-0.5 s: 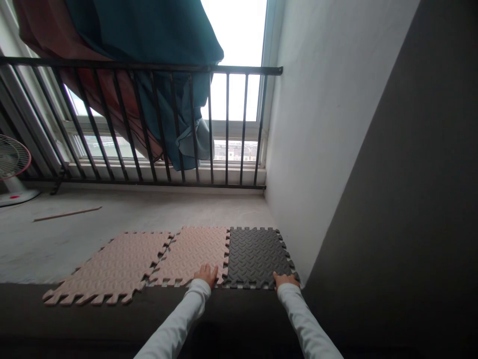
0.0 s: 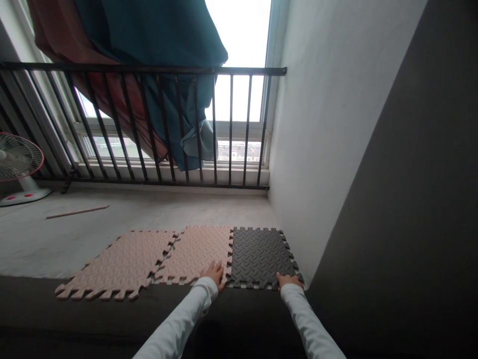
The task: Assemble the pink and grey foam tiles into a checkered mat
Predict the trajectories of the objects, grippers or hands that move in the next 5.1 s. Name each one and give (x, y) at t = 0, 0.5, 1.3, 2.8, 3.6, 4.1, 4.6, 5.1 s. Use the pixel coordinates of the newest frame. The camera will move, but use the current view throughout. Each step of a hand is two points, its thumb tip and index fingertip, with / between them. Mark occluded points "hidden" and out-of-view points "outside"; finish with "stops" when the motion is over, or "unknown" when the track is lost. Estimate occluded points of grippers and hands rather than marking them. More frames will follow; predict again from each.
grey foam tile: (262, 255) (263, 254) hidden (259, 240) (260, 235) (259, 234) (260, 231) (256, 237)
left hand: (224, 285)/(226, 266) (230, 284)/(232, 267) (232, 275)/(230, 260) (235, 253)/(234, 243) (232, 240)/(235, 232) (236, 241)/(235, 234) (237, 236)/(235, 231) (178, 267)/(182, 255)

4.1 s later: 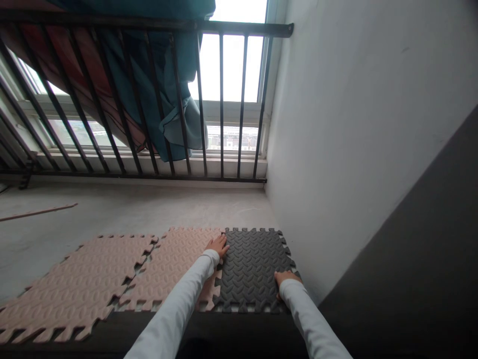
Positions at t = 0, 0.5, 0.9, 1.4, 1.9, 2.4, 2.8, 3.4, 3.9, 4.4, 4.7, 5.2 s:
pink foam tile: (82, 283) (82, 283) (82, 283) (72, 280) (222, 253) (240, 265) (242, 258) (244, 230) (246, 216) (247, 214) stops
left hand: (227, 246)/(226, 237) (228, 240)/(227, 233) (152, 286)/(159, 269) (95, 302)/(100, 296) (244, 297)/(243, 265) (194, 283)/(189, 263) (185, 273)/(177, 259) (186, 275)/(179, 260) stops
right hand: (284, 303)/(275, 275) (283, 302)/(276, 278) (284, 302)/(275, 274) (279, 298)/(276, 276) (279, 303)/(276, 282) (240, 315)/(245, 285) (239, 308)/(241, 274) (260, 252)/(255, 244) (261, 233)/(261, 226) (264, 228)/(262, 223) (264, 227)/(262, 222) (259, 229)/(262, 222)

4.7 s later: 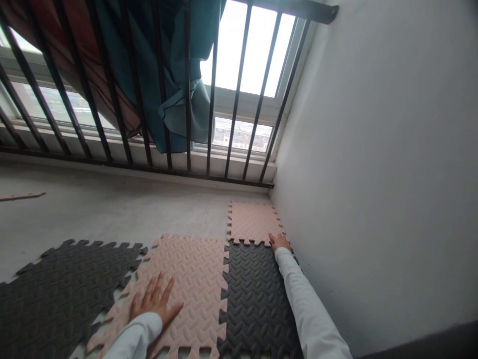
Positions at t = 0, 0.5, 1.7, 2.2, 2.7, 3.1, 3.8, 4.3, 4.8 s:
grey foam tile: (63, 294) (63, 294) (63, 294) (63, 294) (63, 294) (63, 294) (63, 294) (63, 294) (101, 250)
right hand: (272, 240)/(270, 234) (266, 242)/(269, 234) (234, 247)/(242, 236) (227, 250)/(236, 238) (251, 243)/(262, 235) (268, 246)/(280, 241) outside/(268, 325) outside/(272, 332) (277, 297)/(283, 272)

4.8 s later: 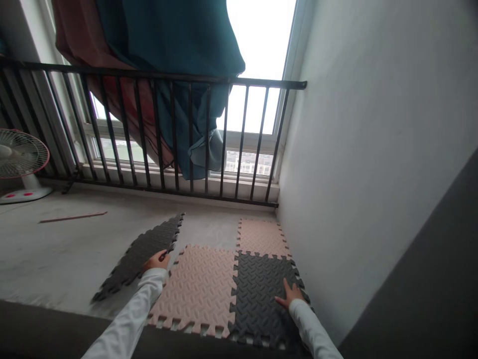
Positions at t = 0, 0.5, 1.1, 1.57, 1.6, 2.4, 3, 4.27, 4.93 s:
grey foam tile: (143, 255) (207, 232) (214, 232) stops
left hand: (167, 255)/(166, 252) (229, 239)/(227, 236) (237, 248)/(236, 246) (238, 250)/(237, 251) (238, 250)/(237, 251) (239, 254)/(239, 245) (227, 255)/(223, 247) unknown
right hand: (279, 300)/(285, 280) (277, 300)/(277, 274) (276, 300)/(277, 274) (276, 300)/(277, 275) (276, 300)/(277, 275) (275, 299)/(277, 274) (276, 298)/(278, 274) (276, 298)/(277, 274) (242, 237)/(242, 231)

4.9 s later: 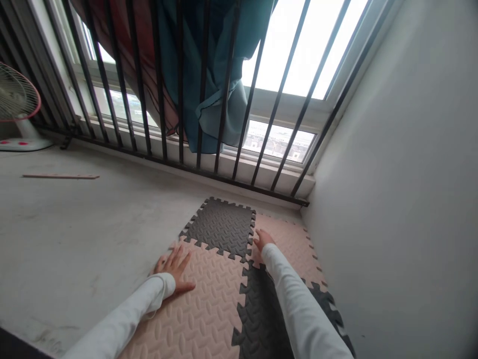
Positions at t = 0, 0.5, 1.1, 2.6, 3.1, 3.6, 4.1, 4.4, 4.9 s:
right hand: (255, 239)/(255, 230) (249, 228)/(249, 223) (245, 224)/(251, 218) (254, 218)/(254, 213) (254, 230)/(248, 225) (254, 248)/(249, 246) (254, 257)/(246, 249) (251, 261)/(244, 259) (248, 279)/(241, 281)

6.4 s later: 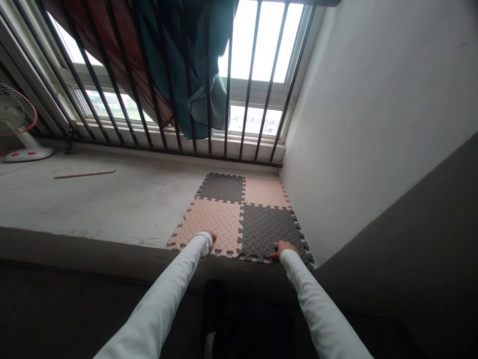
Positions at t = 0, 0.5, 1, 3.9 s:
grey foam tile: (222, 187) (222, 187) (222, 187) (187, 234)
right hand: (272, 256)/(275, 246) (270, 259)/(274, 250) (269, 260)/(274, 247) (210, 263)/(205, 270)

